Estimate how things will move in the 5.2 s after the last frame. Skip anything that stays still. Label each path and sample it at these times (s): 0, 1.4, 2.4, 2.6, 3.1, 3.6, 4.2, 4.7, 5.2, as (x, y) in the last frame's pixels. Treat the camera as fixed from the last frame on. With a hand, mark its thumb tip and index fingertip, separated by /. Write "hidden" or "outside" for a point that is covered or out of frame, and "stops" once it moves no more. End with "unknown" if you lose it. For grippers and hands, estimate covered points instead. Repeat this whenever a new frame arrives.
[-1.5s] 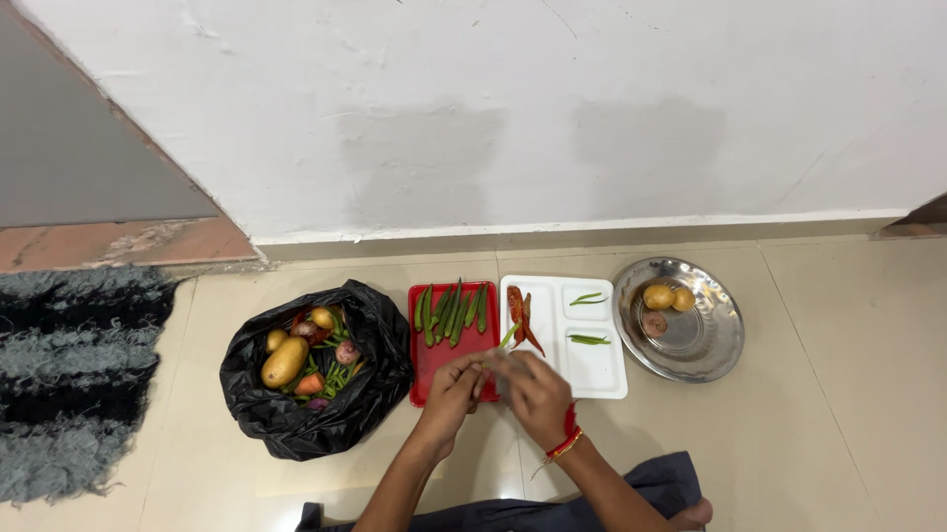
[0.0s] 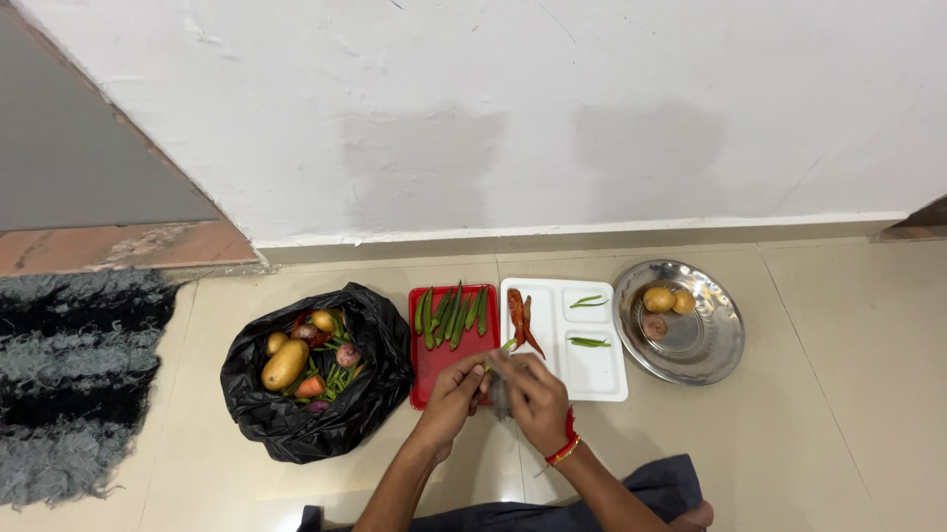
left hand: (479, 368)/(500, 355) (483, 370)/(504, 358) (475, 366)/(499, 359) (475, 363)/(496, 373) (479, 367)/(496, 370) (479, 371)/(494, 365) (478, 372)/(495, 365) (478, 373)/(500, 364) (474, 377)/(495, 358)
right hand: (516, 381)/(495, 353) (516, 385)/(489, 357) (520, 374)/(497, 345) (508, 385)/(483, 358) (519, 381)/(494, 352) (519, 384)/(494, 358) (522, 380)/(497, 351) (510, 386)/(485, 361) (527, 367)/(513, 339)

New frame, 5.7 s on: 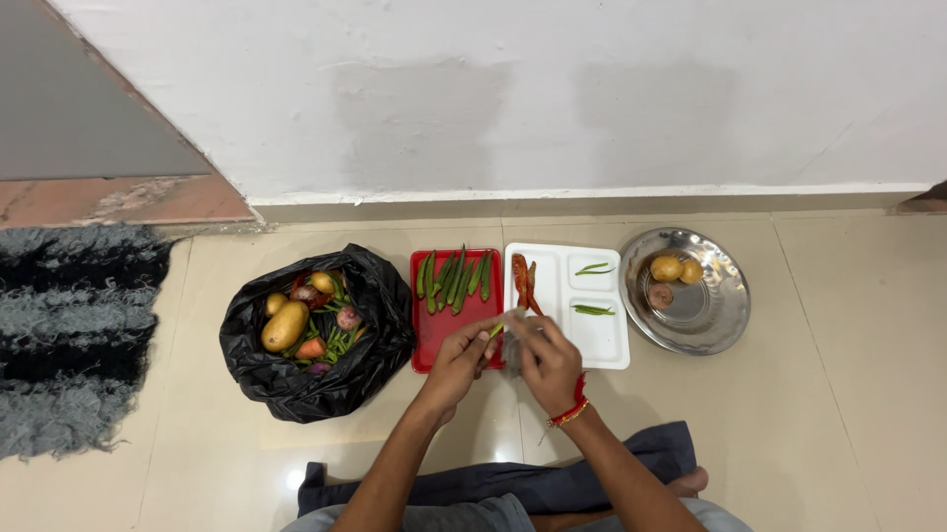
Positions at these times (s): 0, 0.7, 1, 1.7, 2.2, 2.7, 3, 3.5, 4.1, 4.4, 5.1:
right hand: (529, 340)/(510, 312) (514, 354)/(489, 332) (520, 349)/(496, 325) (526, 341)/(512, 313) (520, 353)/(499, 328) (527, 349)/(504, 322) (528, 346)/(508, 317) (527, 347)/(504, 319) (531, 342)/(511, 313) stops

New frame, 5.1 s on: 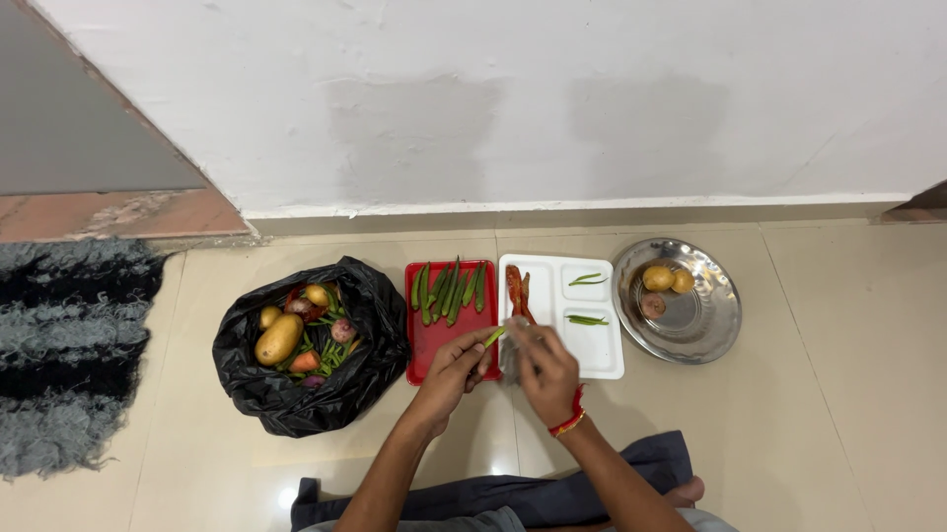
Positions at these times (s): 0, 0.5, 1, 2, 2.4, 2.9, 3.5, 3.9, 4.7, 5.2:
small grey cloth: (509, 356) (505, 363) (503, 366) (526, 343) (498, 368) (514, 353) (500, 373) (510, 354) (505, 362) (513, 352)
right hand: (526, 347)/(509, 320) (523, 354)/(500, 329) (516, 356)/(497, 330) (524, 337)/(522, 321) (503, 363)/(490, 338) (525, 342)/(510, 315) (515, 358)/(490, 337) (522, 346)/(505, 321) (518, 350)/(500, 324) (526, 342)/(511, 315)

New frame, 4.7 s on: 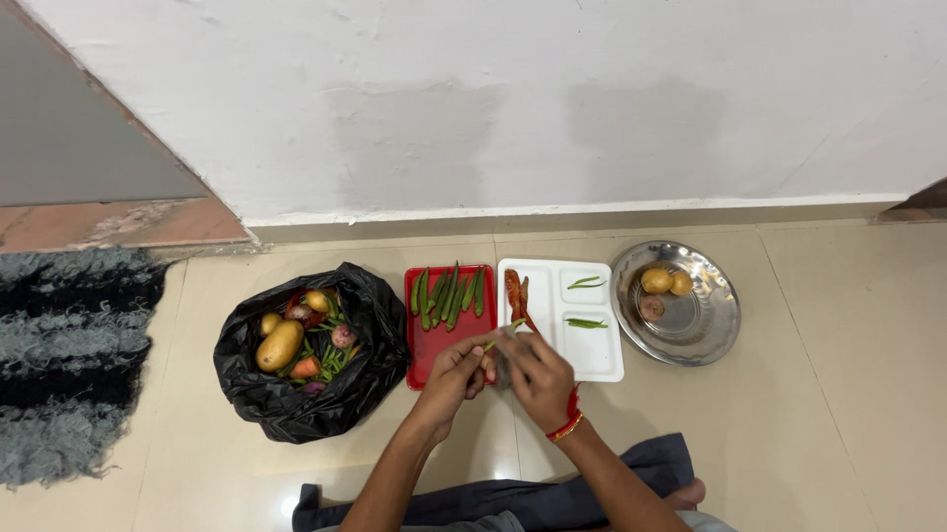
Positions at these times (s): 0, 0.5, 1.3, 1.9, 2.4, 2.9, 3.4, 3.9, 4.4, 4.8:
slender light green chili: (503, 334) (500, 340) (538, 367) (558, 395) (563, 389) (541, 350) (527, 341) (513, 336) (512, 332) (516, 322)
small grey cloth: (503, 366) (511, 356) (535, 433) (572, 444) (561, 444) (538, 406) (516, 394) (525, 360) (510, 369) (511, 374)
left hand: (479, 348)/(500, 339) (484, 351)/(502, 345) (510, 378)/(528, 374) (533, 409)/(550, 392) (534, 406)/(552, 394) (510, 369)/(530, 358) (500, 355)/(518, 346) (495, 346)/(512, 337) (489, 341)/(510, 342) (492, 346)/(508, 333)
right hand: (516, 355)/(497, 329) (523, 347)/(509, 320) (547, 419)/(537, 381) (580, 422)/(569, 387) (573, 424)/(558, 385) (551, 390)/(528, 353) (529, 385)/(508, 349) (543, 352)/(525, 318) (522, 365)/(499, 333) (523, 363)/(502, 334)

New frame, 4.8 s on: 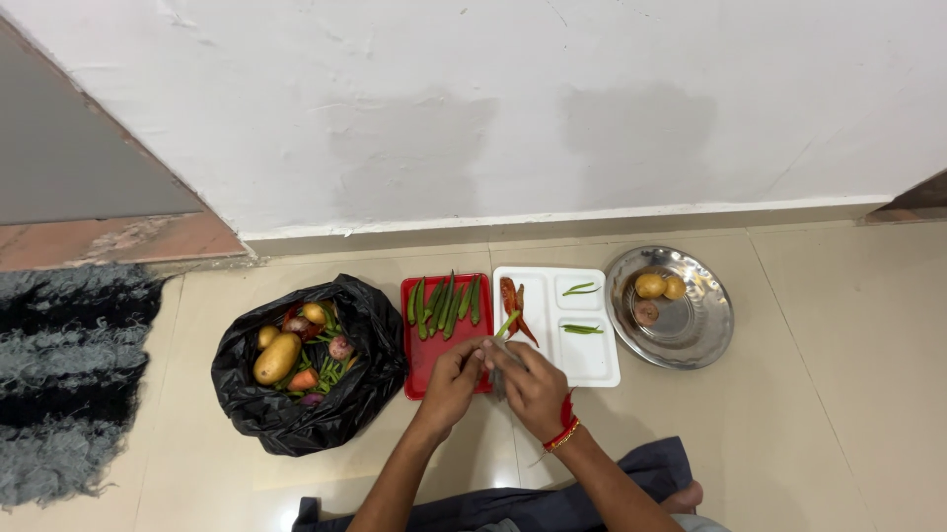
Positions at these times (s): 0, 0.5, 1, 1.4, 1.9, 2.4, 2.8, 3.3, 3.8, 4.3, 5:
small grey cloth: (499, 378) (503, 365) (505, 366) (507, 363) (501, 376) (513, 364) (505, 367) (496, 380) (511, 365) (497, 377) (503, 377)
right hand: (511, 368)/(489, 340) (518, 362)/(497, 330) (520, 360)/(497, 332) (527, 356)/(508, 324) (514, 371)/(489, 343) (530, 358)/(508, 327) (518, 361)/(497, 332) (512, 370)/(487, 340) (526, 352)/(514, 319) (511, 371)/(485, 340) (516, 370)/(491, 342)

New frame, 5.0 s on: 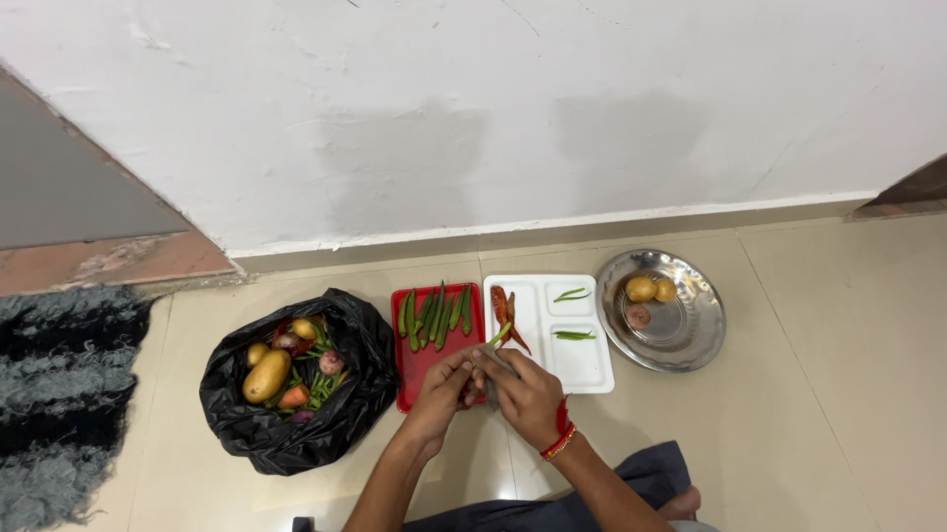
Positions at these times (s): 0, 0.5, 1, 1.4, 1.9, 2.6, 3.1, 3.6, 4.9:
right hand: (505, 379)/(478, 351) (508, 368)/(485, 342) (508, 375)/(480, 343) (497, 380)/(469, 353) (514, 362)/(492, 333) (516, 358)/(501, 330) (502, 379)/(475, 355) (516, 359)/(498, 329) (508, 372)/(483, 347)

